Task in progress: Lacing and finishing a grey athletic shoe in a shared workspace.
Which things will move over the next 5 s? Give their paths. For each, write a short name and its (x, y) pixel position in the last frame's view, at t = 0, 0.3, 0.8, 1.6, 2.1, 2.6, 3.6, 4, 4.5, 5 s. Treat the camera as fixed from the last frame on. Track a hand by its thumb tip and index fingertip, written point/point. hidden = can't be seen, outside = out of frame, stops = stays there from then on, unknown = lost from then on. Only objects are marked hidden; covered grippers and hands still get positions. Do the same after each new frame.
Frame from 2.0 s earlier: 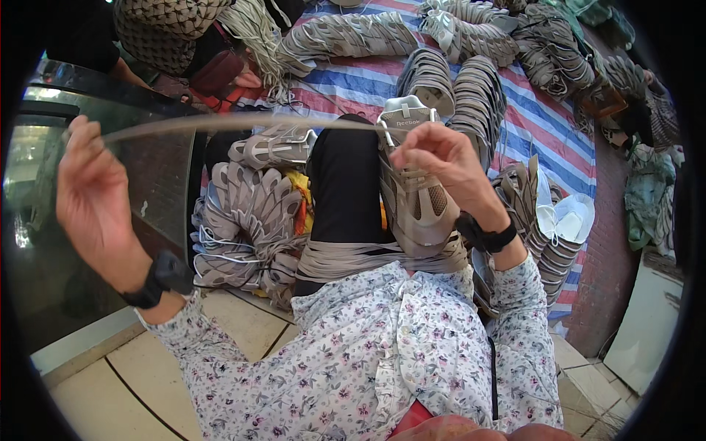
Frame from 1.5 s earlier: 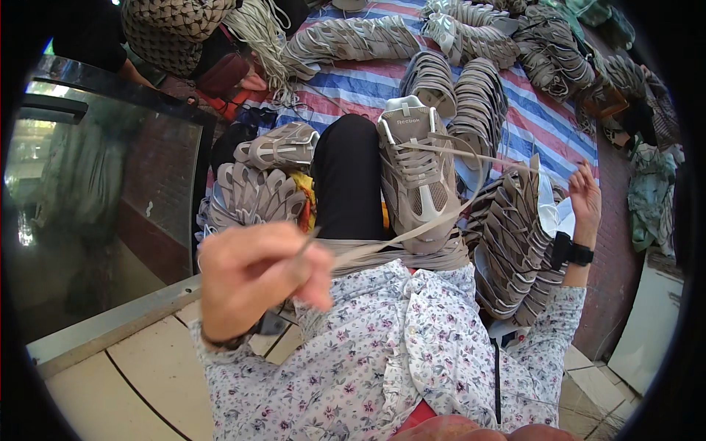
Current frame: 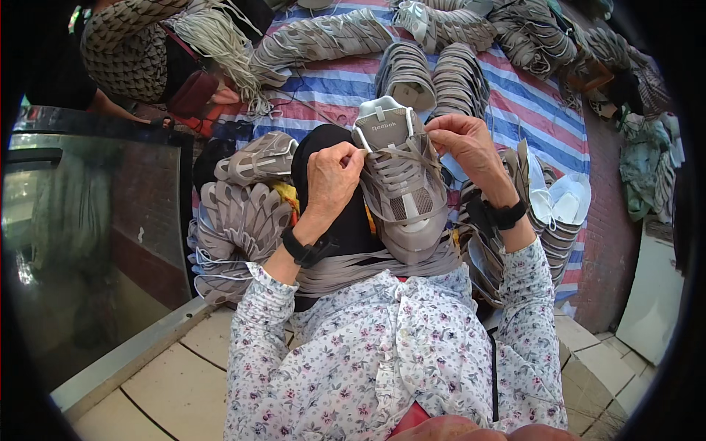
left hand: (363, 150)/(356, 159) (363, 150)/(359, 160) (362, 150)/(362, 159) (369, 152)/(368, 160) (368, 152)/(367, 155) (366, 163)/(372, 160) (359, 165)/(358, 162) (384, 140)/(385, 136) (403, 135)/(407, 131) (394, 140)/(394, 140)
right hand: (433, 132)/(428, 129) (433, 134)/(427, 130) (424, 130)/(423, 125) (387, 147)/(381, 146) (385, 148)/(379, 144) (477, 69)/(479, 67) (525, 50)/(522, 50) (510, 48)/(505, 39) (426, 139)/(424, 136) (418, 147)/(420, 138)

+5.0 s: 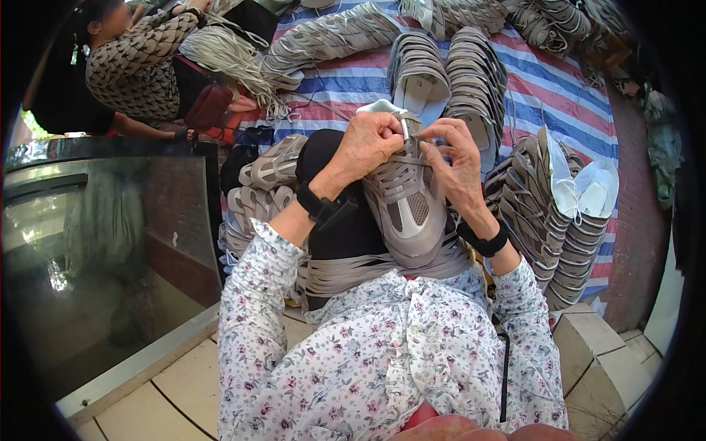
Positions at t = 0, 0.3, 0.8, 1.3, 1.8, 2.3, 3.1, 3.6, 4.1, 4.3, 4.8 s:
flat grey shoelace: (398, 171) (391, 171) (396, 166) (398, 161) (397, 150) (394, 147) (350, 174) (403, 153) (405, 158) stops
left hand: (400, 139)/(401, 139) (373, 115)/(373, 112) (364, 129)/(365, 125) (329, 131)/(330, 129) (224, 175)/(226, 173) (187, 181)/(187, 180) (138, 271)/(137, 235) (320, 225)/(335, 225) (360, 150)/(363, 157) (361, 145)/(362, 154) (367, 146)/(361, 155)
right hand: (424, 145)/(425, 136) (405, 160)/(404, 151) (412, 139)/(410, 135) (418, 134)/(427, 134) (427, 126)/(431, 135) (413, 143)/(394, 134) (457, 95)/(437, 89) (564, 128)/(558, 117) (475, 123)/(469, 122) (459, 123)/(453, 118) (434, 122)/(427, 121)

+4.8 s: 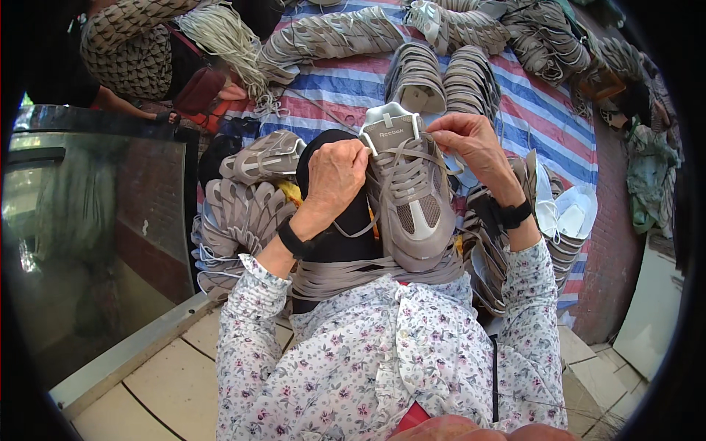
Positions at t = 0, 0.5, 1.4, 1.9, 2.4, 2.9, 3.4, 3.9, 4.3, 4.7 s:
left hand: (367, 149)/(359, 157) (366, 148)/(361, 153) (371, 149)/(368, 157) (369, 153)/(367, 159) (390, 153)/(385, 147) (387, 139)/(381, 145) (370, 133)/(376, 130) (402, 134)/(409, 129) (409, 138)/(411, 137) (410, 132)/(404, 131)
right hand: (436, 133)/(430, 131) (432, 130)/(426, 128) (388, 147)/(383, 140) (391, 148)/(385, 147) (460, 63)/(456, 69) (467, 65)/(461, 73) (501, 62)/(494, 62) (444, 134)/(438, 129) (424, 141)/(422, 140) (415, 156)/(411, 149)

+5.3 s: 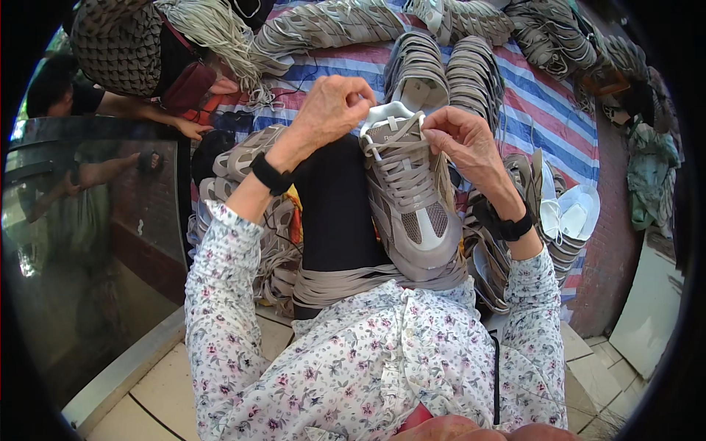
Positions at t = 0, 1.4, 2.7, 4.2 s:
grey athletic shoe upper: (410, 195) (412, 191) (375, 153) (487, 178)
grey athletic shoe upper: hidden hidden (414, 213) (519, 222)
flat grey shoelace: (403, 165) (396, 154) (359, 124) (449, 154)
left hand: (366, 99)/(368, 99) (240, 161)/(239, 162) (355, 89)/(364, 92) (457, 106)/(467, 100)
right hand: (428, 133)/(424, 130) (422, 126)/(416, 125) (442, 174)/(441, 157) (490, 185)/(481, 180)

